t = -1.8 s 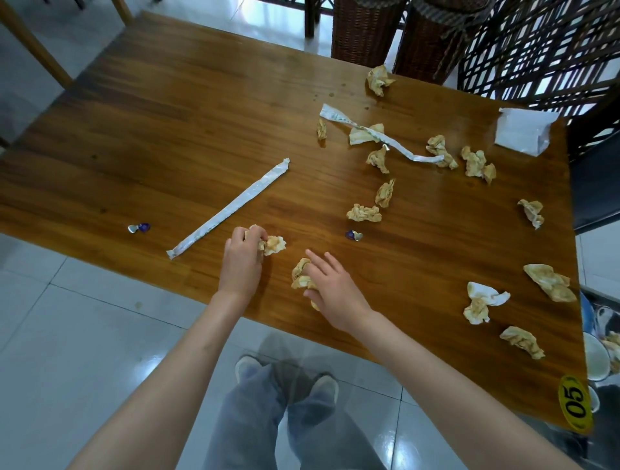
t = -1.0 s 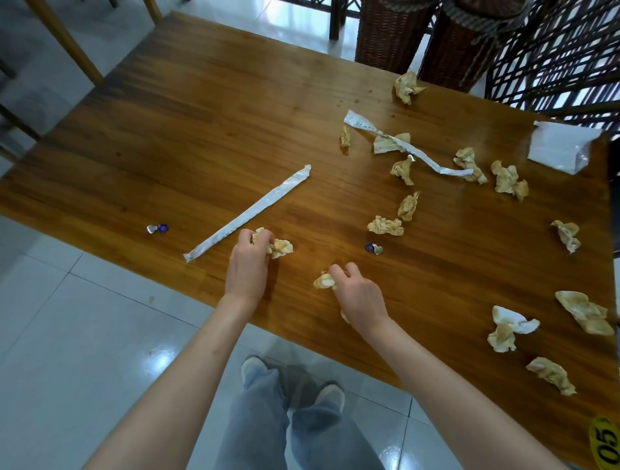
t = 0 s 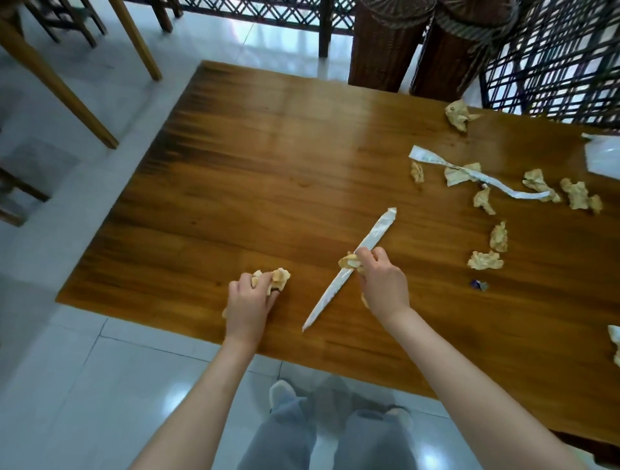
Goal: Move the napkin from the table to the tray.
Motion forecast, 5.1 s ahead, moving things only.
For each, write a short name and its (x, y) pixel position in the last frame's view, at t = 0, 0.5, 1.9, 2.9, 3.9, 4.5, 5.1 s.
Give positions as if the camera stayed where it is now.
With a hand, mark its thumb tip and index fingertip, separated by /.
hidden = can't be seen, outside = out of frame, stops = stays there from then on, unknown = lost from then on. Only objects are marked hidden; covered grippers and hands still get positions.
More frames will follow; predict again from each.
crumpled stained napkin wad: (275, 279) (283, 277) (434, 212) (469, 171) (482, 191) (431, 179) (434, 184)
crumpled stained napkin wad: (351, 262) (369, 261) (477, 222) (496, 233) (560, 196) (547, 183) (545, 190)
twisted printed white paper sleeve: (477, 175) (477, 175) (477, 175) (477, 175) (491, 200) (440, 181) (440, 178)
crumpled stained napkin: (579, 195) (579, 195) (579, 195) (579, 195) (579, 195) (590, 205) hidden
left hand: (274, 292)/(268, 276) (270, 297)/(274, 281) (417, 219)/(429, 208) (461, 177)/(466, 168) (487, 200)/(484, 193) (441, 184)/(432, 173) (439, 182)/(432, 175)
right hand: (359, 271)/(356, 255) (373, 274)/(376, 257) (482, 235)/(485, 221) (480, 237)/(493, 236) (548, 193)/(559, 202) (519, 186)/(544, 176) (531, 192)/(542, 191)

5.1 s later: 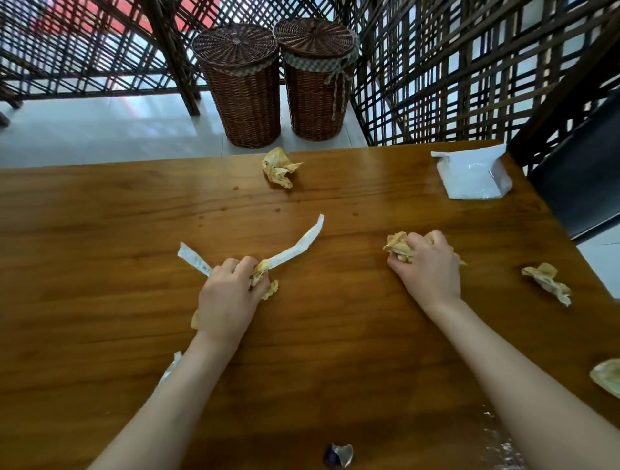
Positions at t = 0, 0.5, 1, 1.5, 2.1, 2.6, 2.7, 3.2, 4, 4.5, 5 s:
crumpled stained napkin wad: (260, 278) (323, 280) (562, 354) outside outside outside outside outside outside outside outside
crumpled stained napkin wad: (402, 246) (422, 268) (610, 325) outside outside outside outside outside stops
twisted printed white paper sleeve: (271, 263) (341, 263) (571, 332) outside outside outside outside outside outside outside outside
left hand: (264, 274)/(253, 265) (323, 278)/(315, 261) (536, 340)/(516, 322) outside outside outside outside outside outside outside outside
right hand: (389, 251)/(403, 244) (413, 283)/(431, 277) outside outside outside outside outside outside outside outside outside

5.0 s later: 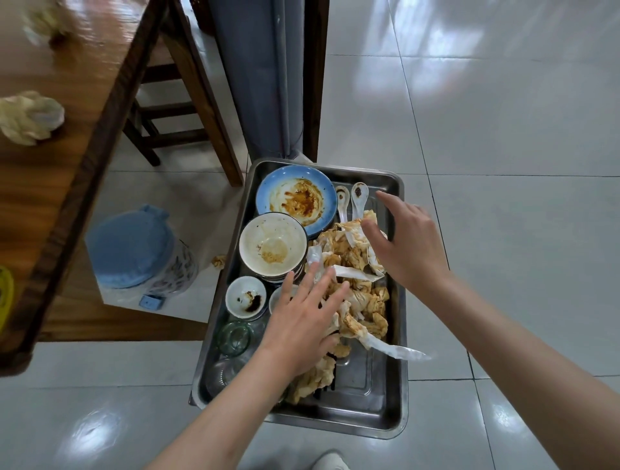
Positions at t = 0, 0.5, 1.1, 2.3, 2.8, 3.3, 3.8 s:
left hand: (341, 327)/(349, 272) (292, 306)/(287, 232) (4, 203)/outside outside outside outside outside
right hand: (363, 216)/(376, 187) (350, 223)/(365, 186) (201, 175)/(256, 61) outside outside outside outside

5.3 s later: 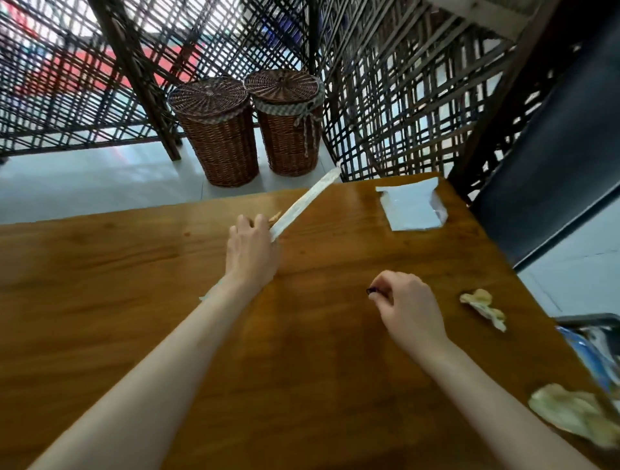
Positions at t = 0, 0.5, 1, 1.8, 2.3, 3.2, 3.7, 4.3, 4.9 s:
long straight white paper sleeve: (281, 227) (407, 299) (437, 329) outside outside outside outside outside outside
purple foil candy wrapper: (372, 290) (488, 326) (513, 329) (619, 461) outside outside outside hidden hidden
crumpled stained napkin: (273, 219) (391, 283) (415, 313) (499, 460) hidden hidden hidden hidden hidden
crumpled stained napkin: (483, 307) (482, 300) (489, 319) (576, 434) outside outside outside hidden hidden
large stained napkin: (575, 414) (575, 414) (575, 414) (588, 431) outside hidden hidden hidden hidden
left hand: (267, 235)/(263, 223) (393, 300)/(376, 289) (417, 329)/(400, 317) outside/(478, 456) outside outside outside outside outside
right hand: (369, 289)/(368, 284) (479, 322)/(477, 313) (487, 320)/(497, 319) (588, 443)/(577, 430) outside outside outside outside outside

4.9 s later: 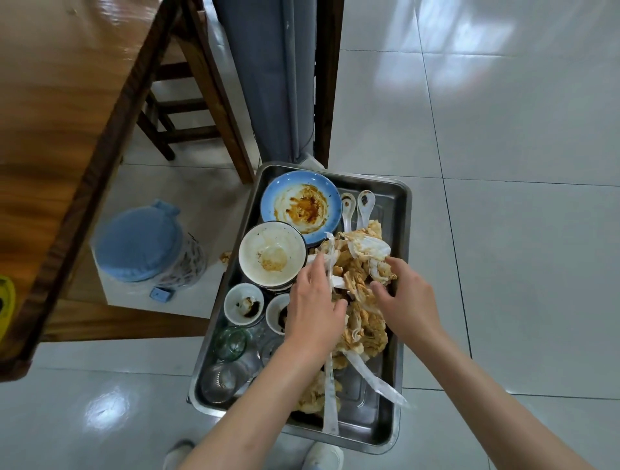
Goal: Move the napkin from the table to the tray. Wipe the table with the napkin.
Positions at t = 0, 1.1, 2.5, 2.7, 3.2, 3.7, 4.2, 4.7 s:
left hand: (345, 292)/(321, 244) outside outside outside outside outside outside outside
right hand: (371, 277)/(386, 252) outside/(80, 58) outside outside outside outside outside outside

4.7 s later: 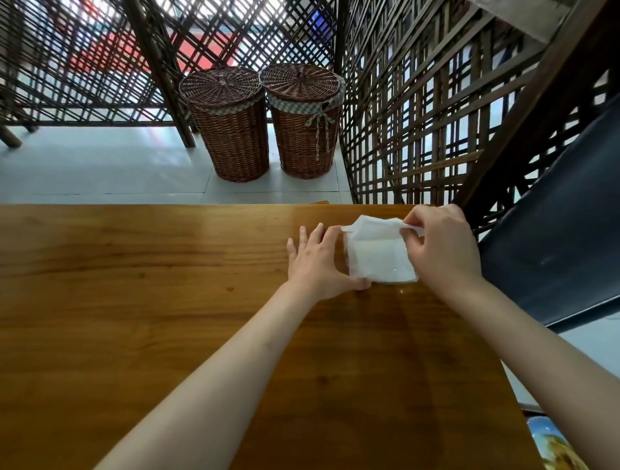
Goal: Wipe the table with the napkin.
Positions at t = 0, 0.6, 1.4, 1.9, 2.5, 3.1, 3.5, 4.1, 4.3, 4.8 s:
white plastic tissue pack: (380, 254) (398, 265) (402, 267) (408, 268) (410, 269) (404, 272) (401, 279) (395, 279) stops
clean white napkin: hidden hidden hidden (412, 239) (411, 244) (423, 247) (427, 260) (428, 268) (429, 263) (438, 269)
left hand: (368, 278)/(340, 223) (365, 279)/(339, 222) (371, 265)/(365, 252) (386, 267)/(383, 248) (381, 256)/(382, 255) (373, 256)/(375, 260) (372, 259)/(375, 263) (371, 260)/(373, 266) stops
right hand: (404, 224)/(406, 227) (422, 235)/(428, 238) (419, 239)/(427, 233) (430, 239)/(426, 233) (427, 234)/(427, 240) (453, 229)/(444, 226) (455, 241)/(443, 239) (444, 244)/(439, 245) (443, 238)/(440, 242) (453, 248)/(459, 252)

